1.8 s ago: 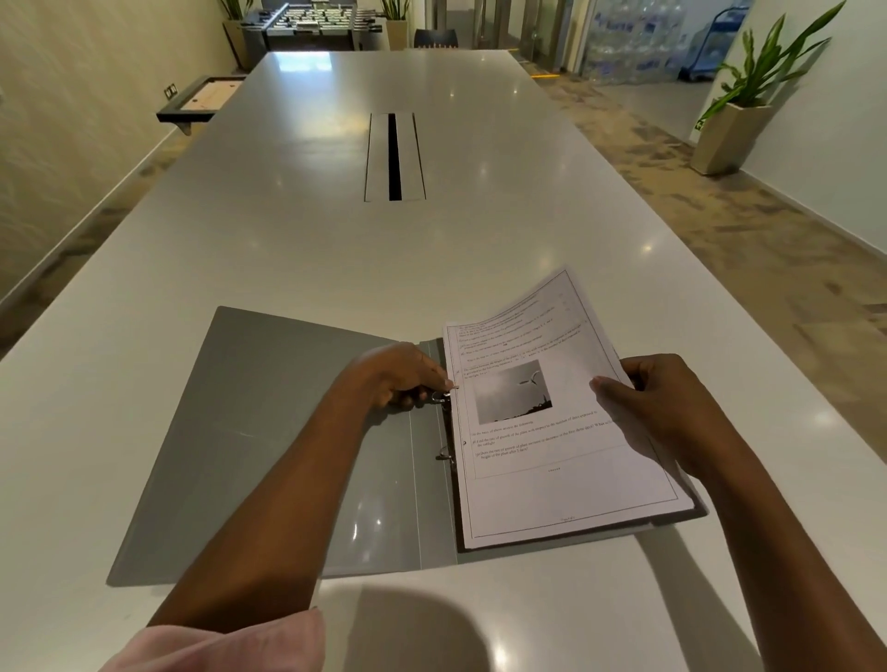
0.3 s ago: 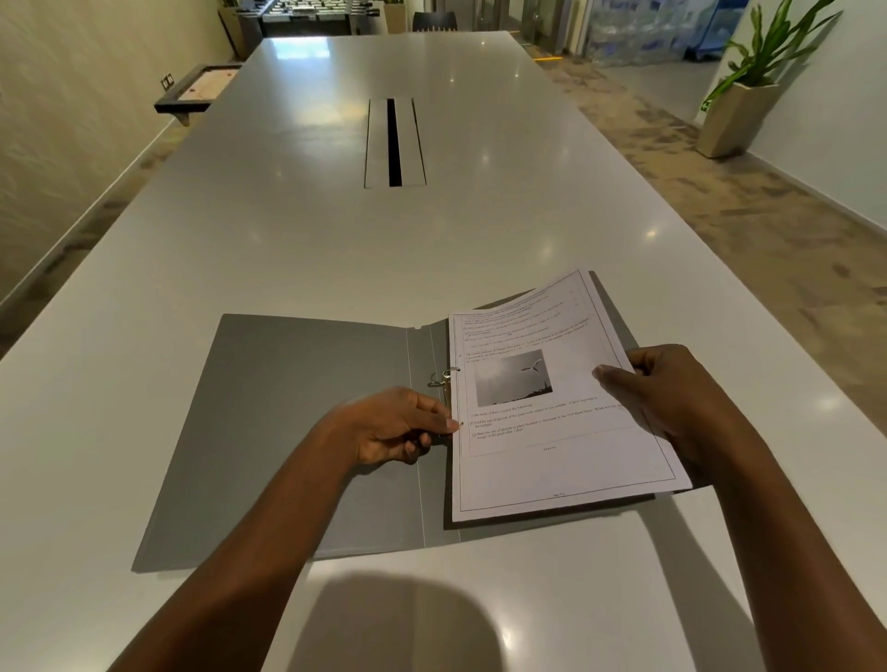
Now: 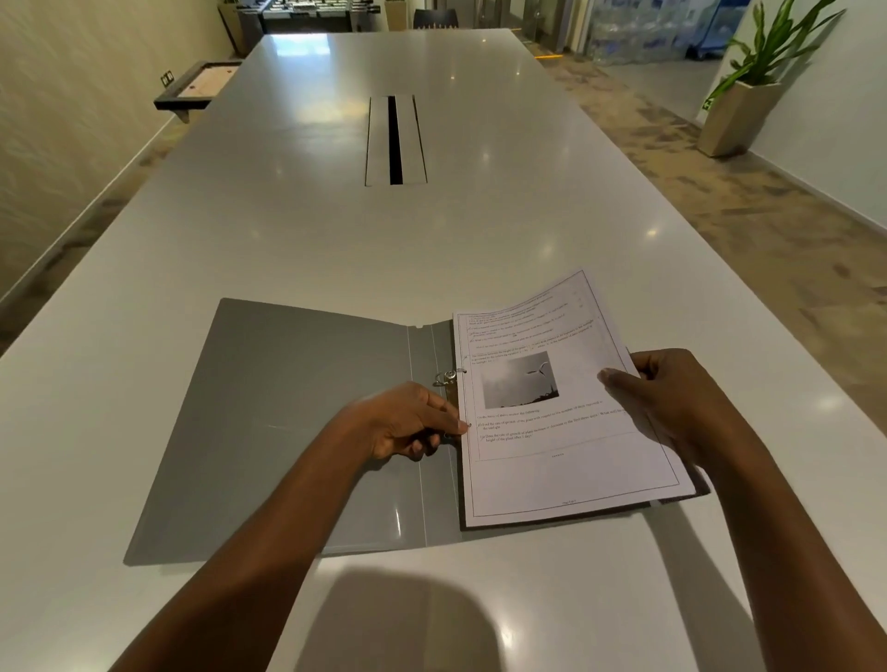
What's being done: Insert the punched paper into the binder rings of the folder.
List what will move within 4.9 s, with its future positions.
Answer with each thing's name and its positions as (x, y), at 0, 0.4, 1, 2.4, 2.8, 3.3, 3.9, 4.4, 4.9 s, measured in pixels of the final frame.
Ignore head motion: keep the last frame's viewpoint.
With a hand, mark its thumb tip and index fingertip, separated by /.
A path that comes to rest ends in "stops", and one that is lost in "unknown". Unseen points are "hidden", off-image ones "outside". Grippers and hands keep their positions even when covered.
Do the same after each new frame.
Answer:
left hand: (459, 431)/(462, 435) (466, 431)/(463, 433) (471, 437)/(472, 428) (440, 372)/(448, 363) (447, 379)/(446, 374) (447, 377)/(447, 372) (451, 374)/(453, 370) (433, 374)/(440, 402) (428, 388)/(441, 408)
right hand: (603, 372)/(613, 396) (605, 374)/(609, 395) (600, 385)/(599, 398) (578, 371)/(579, 368) (465, 377)/(467, 369) (471, 382)/(467, 374) (470, 384)/(464, 372) (592, 404)/(603, 375) (584, 518)/(644, 485)

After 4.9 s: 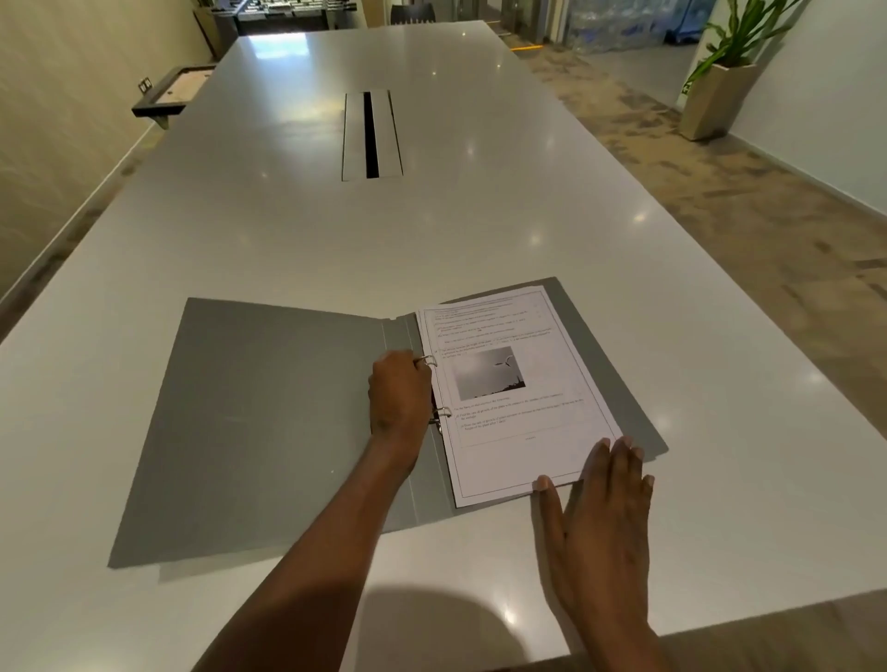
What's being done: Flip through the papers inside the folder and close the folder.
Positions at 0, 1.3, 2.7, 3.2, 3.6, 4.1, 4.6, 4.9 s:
stack of punched printed papers: (507, 391) (517, 386) (463, 403) (462, 398) (462, 403) (463, 405) (424, 406) (414, 400)
left hand: (405, 369)/(418, 388) (365, 342)/(391, 354) (347, 388)/(351, 377) (324, 364)/(348, 370) (346, 385)/(346, 366) (345, 391)/(344, 368) (345, 386)/(343, 364) (347, 377)/(347, 359)
right hand: (550, 479)/(609, 447) (501, 464)/(512, 401) (542, 464)/(584, 415) (460, 514)/(427, 439) (492, 469)/(507, 412) (538, 466)/(610, 444) (491, 472)/(529, 402) (441, 474)/(465, 397)

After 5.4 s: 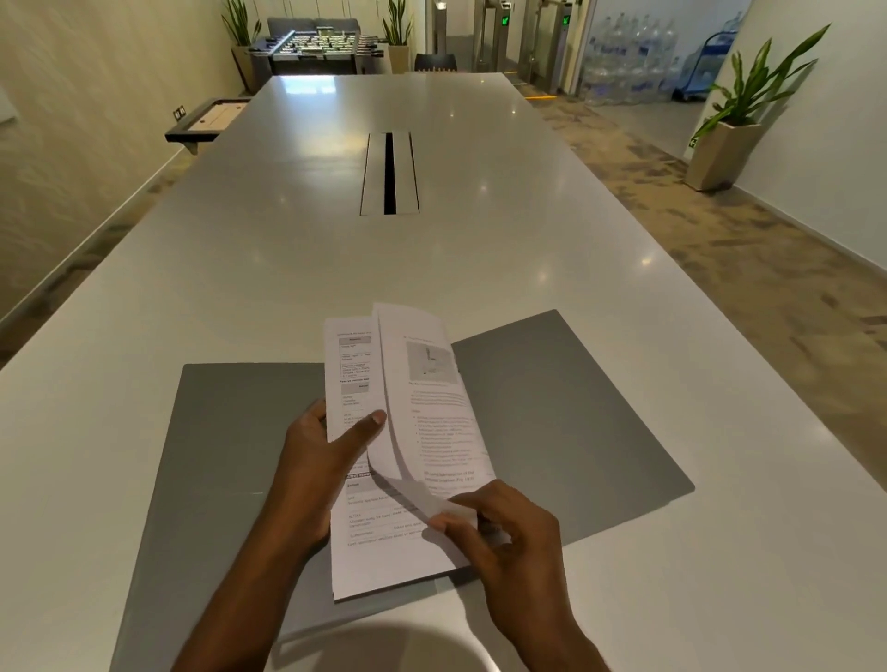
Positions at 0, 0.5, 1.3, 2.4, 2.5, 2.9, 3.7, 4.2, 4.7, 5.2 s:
stack of punched printed papers: (416, 446) (459, 446) (451, 449) (505, 439) (531, 459) (543, 430) (518, 436) (518, 436) (518, 436) hidden
gray ring binder folder: (427, 468) (427, 468) (427, 468) (427, 468) (427, 468) (427, 468) (423, 464) (387, 457) (432, 418) (450, 437)
left hand: (382, 418)/(371, 395) (362, 429)/(356, 399) (349, 444)/(362, 413) (466, 373)/(451, 344) (492, 351)/(480, 347) (445, 382)/(447, 373) (207, 390)/(165, 385) (205, 319)/(245, 322) (381, 382)/(378, 338) (434, 418)/(417, 371)
right hand: (437, 512)/(438, 501) (612, 459)/(598, 461) (563, 468)/(566, 448) (527, 352)/(502, 358) (535, 349)/(505, 362) (581, 370)/(571, 376) (601, 419)/(602, 392) (575, 427)/(570, 408) (557, 432)/(548, 420) (462, 413)/(463, 371)

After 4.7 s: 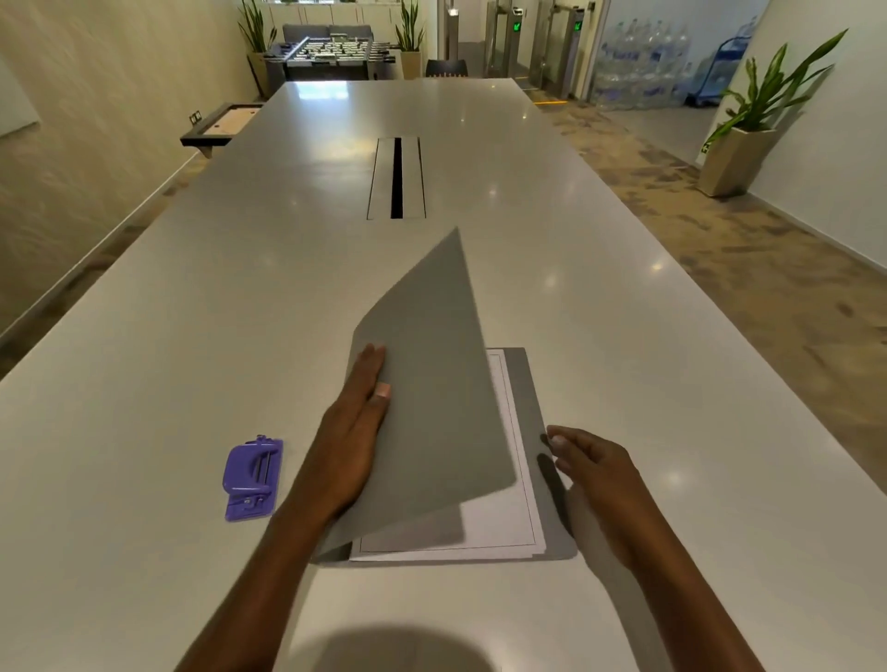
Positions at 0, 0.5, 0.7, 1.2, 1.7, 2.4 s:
gray ring binder folder: (430, 423) (448, 442) (454, 446) (443, 443) (403, 390) (400, 353)
left hand: (380, 385)/(379, 342) (433, 422)/(417, 376) (446, 436)/(429, 382) (460, 503)/(432, 429) (400, 423)/(391, 374) (395, 376)/(388, 332)
right hand: (557, 440)/(549, 427) (461, 418)/(463, 376) (460, 464)/(467, 422) (431, 496)/(458, 437) (411, 414)/(423, 368) (411, 380)/(419, 335)

